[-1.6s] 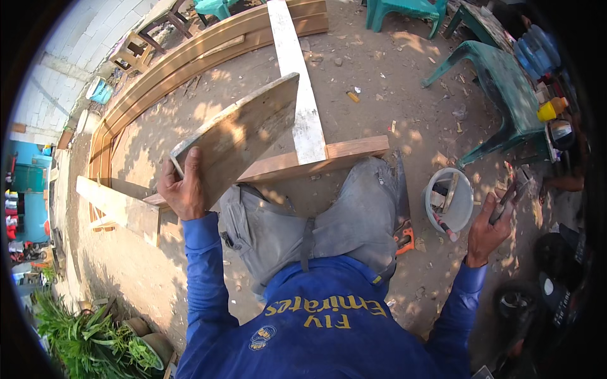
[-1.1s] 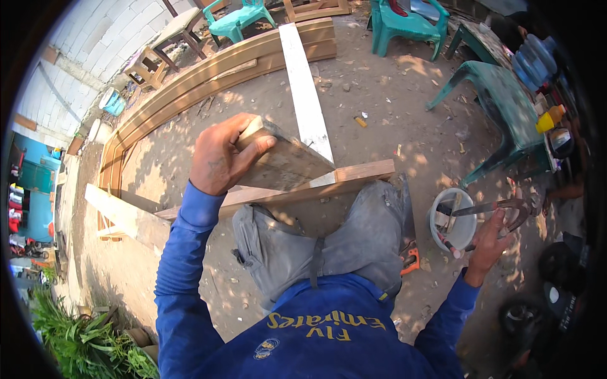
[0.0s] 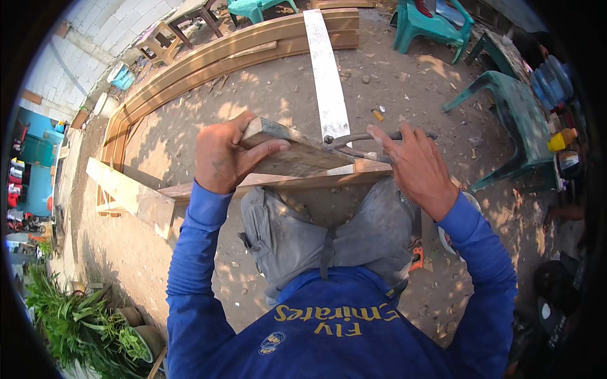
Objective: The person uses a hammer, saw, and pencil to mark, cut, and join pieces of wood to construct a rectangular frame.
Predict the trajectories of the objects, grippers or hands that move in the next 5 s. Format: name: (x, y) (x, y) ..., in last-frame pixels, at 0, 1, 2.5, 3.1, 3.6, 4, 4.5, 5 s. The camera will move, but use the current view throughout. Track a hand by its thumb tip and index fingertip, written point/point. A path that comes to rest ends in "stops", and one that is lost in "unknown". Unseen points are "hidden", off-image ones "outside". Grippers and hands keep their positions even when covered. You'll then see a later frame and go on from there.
short wide weathered wooden board: (294, 153) (278, 144) (265, 156) (270, 158) (249, 166) (284, 138) (248, 151) (240, 129)
metal pincers: (365, 144) (337, 141) (472, 254) hidden hidden hidden hidden hidden
left hand: (275, 144)/(252, 128) (260, 135)/(238, 125) (219, 134)/(206, 125) (228, 141)/(213, 132) (180, 165)/(186, 169) (232, 173)/(247, 166) (219, 155)/(183, 131) (224, 138)/(208, 137)
right hand: (402, 157)/(377, 129) (364, 146)/(364, 136) (476, 248)/(470, 255) (433, 202)/(440, 191) (301, 184)/(328, 144) (302, 138)/(325, 123) (246, 146)/(232, 139) (257, 95)/(264, 78)

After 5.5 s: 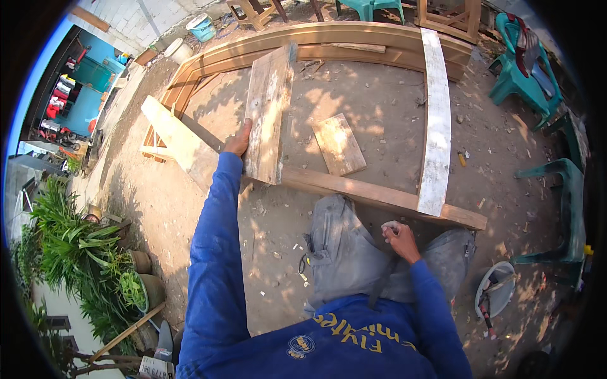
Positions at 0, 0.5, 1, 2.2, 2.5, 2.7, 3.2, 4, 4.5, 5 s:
short wide weathered wooden board: (268, 116) (275, 141) (268, 197) (303, 202) (308, 212) (318, 211) (318, 210) (316, 213) (301, 231) (311, 231)
hammer with pink-red handle: (486, 311) (486, 311) (486, 311) (485, 274) (391, 177) (356, 141) (358, 120) (350, 143) (345, 168) (334, 177)
left hand: (244, 119)/(251, 133) (255, 143)/(257, 156) (259, 204)/(270, 205) (299, 221)/(310, 229) (299, 226)/(320, 238) (307, 224)/(326, 232) (304, 220)/(327, 234) (301, 224)/(321, 232) (283, 241)/(289, 258) (295, 242)/(298, 259)
right hand: (386, 227)/(384, 228) (371, 235)/(373, 234) (526, 286)/(523, 281) (480, 289)/(472, 283) (398, 196)/(390, 201) (362, 158)/(369, 156) (356, 143)/(364, 145) (357, 158)/(361, 147) (345, 187)/(350, 181) (338, 196)/(344, 188)

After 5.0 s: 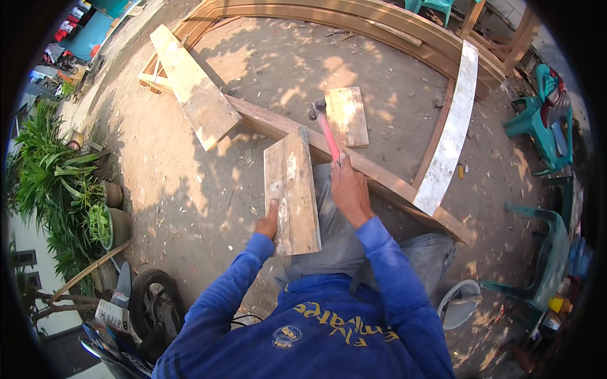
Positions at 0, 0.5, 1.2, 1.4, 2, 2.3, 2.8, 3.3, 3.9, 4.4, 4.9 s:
short wide weathered wooden board: (292, 194) (290, 195) (294, 194) (294, 194) (294, 194) (293, 193) (288, 194) (262, 184) (274, 156) (318, 191) (315, 211)
hammer with pink-red handle: (332, 144) (328, 143) (328, 137) (322, 146) (323, 156) (320, 156) (320, 142) (418, 219) (450, 321) (445, 317) (445, 317)
left hand: (273, 201)/(271, 220) (273, 201)/(272, 222) (275, 201)/(277, 223) (277, 202)/(278, 224) (278, 201)/(275, 221) (276, 201)/(275, 222) (270, 203)/(276, 222) (245, 191)/(257, 197) (257, 164)/(262, 167) (302, 187)/(300, 192) (292, 206)/(289, 214)
right hand: (335, 164)/(342, 158) (333, 158)/(339, 150) (332, 156)/(338, 145) (329, 161)/(336, 148) (332, 171)/(338, 160) (327, 171)/(334, 158) (325, 160)/(331, 149) (413, 237)/(412, 238) (446, 332)/(446, 337) (460, 252)/(461, 245) (404, 174)/(399, 166)

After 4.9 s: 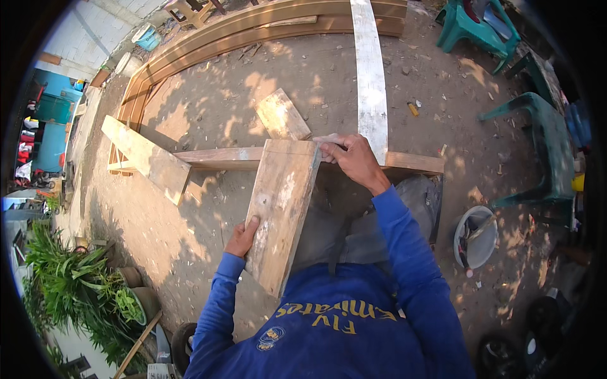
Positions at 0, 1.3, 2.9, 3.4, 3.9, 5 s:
short wide weathered wooden board: (282, 213) (251, 120) (285, 131) (296, 134) (295, 136) (282, 135)
blue pencil: hidden (352, 195) (348, 207) (258, 160) hidden (403, 197)
left hand: (257, 218)/(263, 226) (229, 130)/(217, 119) (254, 136)/(260, 122) (264, 145)/(260, 129) (264, 146)/(261, 133) (249, 147)/(253, 136)
right hand: (324, 143)/(319, 137) (351, 203)/(355, 197) (350, 206)/(349, 198) (265, 166)/(262, 158) (236, 159)/(239, 157) (407, 206)/(410, 196)

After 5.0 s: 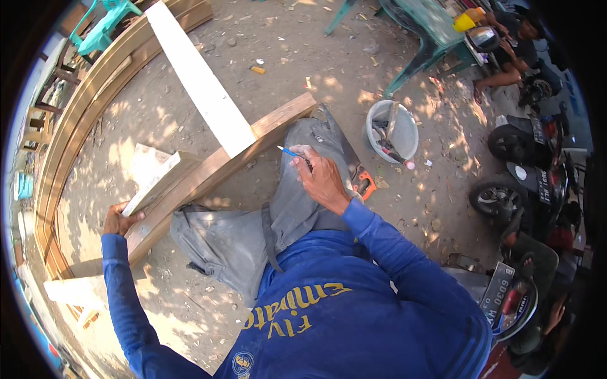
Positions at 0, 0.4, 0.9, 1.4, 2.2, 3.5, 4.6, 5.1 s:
short wide weathered wooden board: (159, 184) (157, 181) (80, 249) (138, 265) (145, 274) (161, 351) (171, 216) (170, 226)
hand saw with orange handle: (351, 163) (351, 163) (341, 163) (348, 148) (363, 99) hidden (130, 175) (136, 205)
blue pencil: (293, 154) (415, 144) hidden hidden hidden hidden hidden hidden
left hand: (143, 218)/(140, 206) (138, 210)/(132, 202) (93, 281)/(96, 281) (135, 292)/(140, 279) (137, 289)/(146, 280) outside/(169, 358) (172, 225)/(193, 224) (160, 230)/(185, 237)
right hand: (303, 159)/(299, 148) (429, 144)/(429, 141) (356, 192)/(364, 193) (358, 180)/(363, 171) (386, 136)/(386, 129) unknown

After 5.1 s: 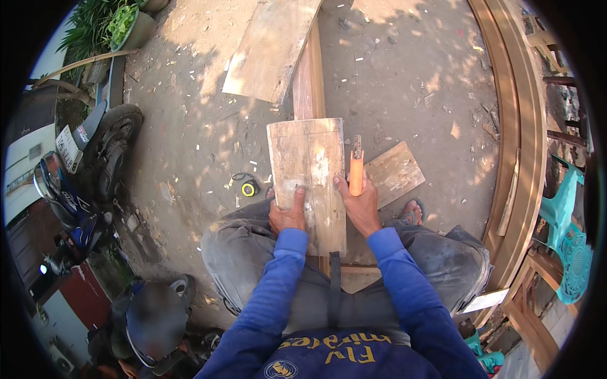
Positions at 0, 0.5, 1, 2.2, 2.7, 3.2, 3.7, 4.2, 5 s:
short wide weathered wooden board: (307, 185) (325, 158) (323, 169) (328, 140) (312, 148) (313, 177) (313, 177) (313, 177) (323, 166)
hand saw with orange handle: (358, 156) (376, 145) (366, 175) (390, 189) (374, 189) (388, 203) (455, 272) (438, 305) (355, 224)
left hand: (305, 189)/(287, 197) (314, 157)/(286, 164) (312, 171)/(287, 176) (309, 147)/(301, 145) (294, 153)/(267, 146) (256, 262)/(231, 257) (245, 270)/(235, 274) (248, 308)/(239, 310) (324, 110)/(316, 96)
right hand: (336, 178)/(348, 173) (354, 178)/(365, 173) (346, 199)/(357, 194) (372, 224)/(380, 215) (361, 222)/(364, 217) (372, 235)/(373, 224) (428, 290)/(440, 289) (419, 318)/(427, 317) (357, 275)/(350, 270)

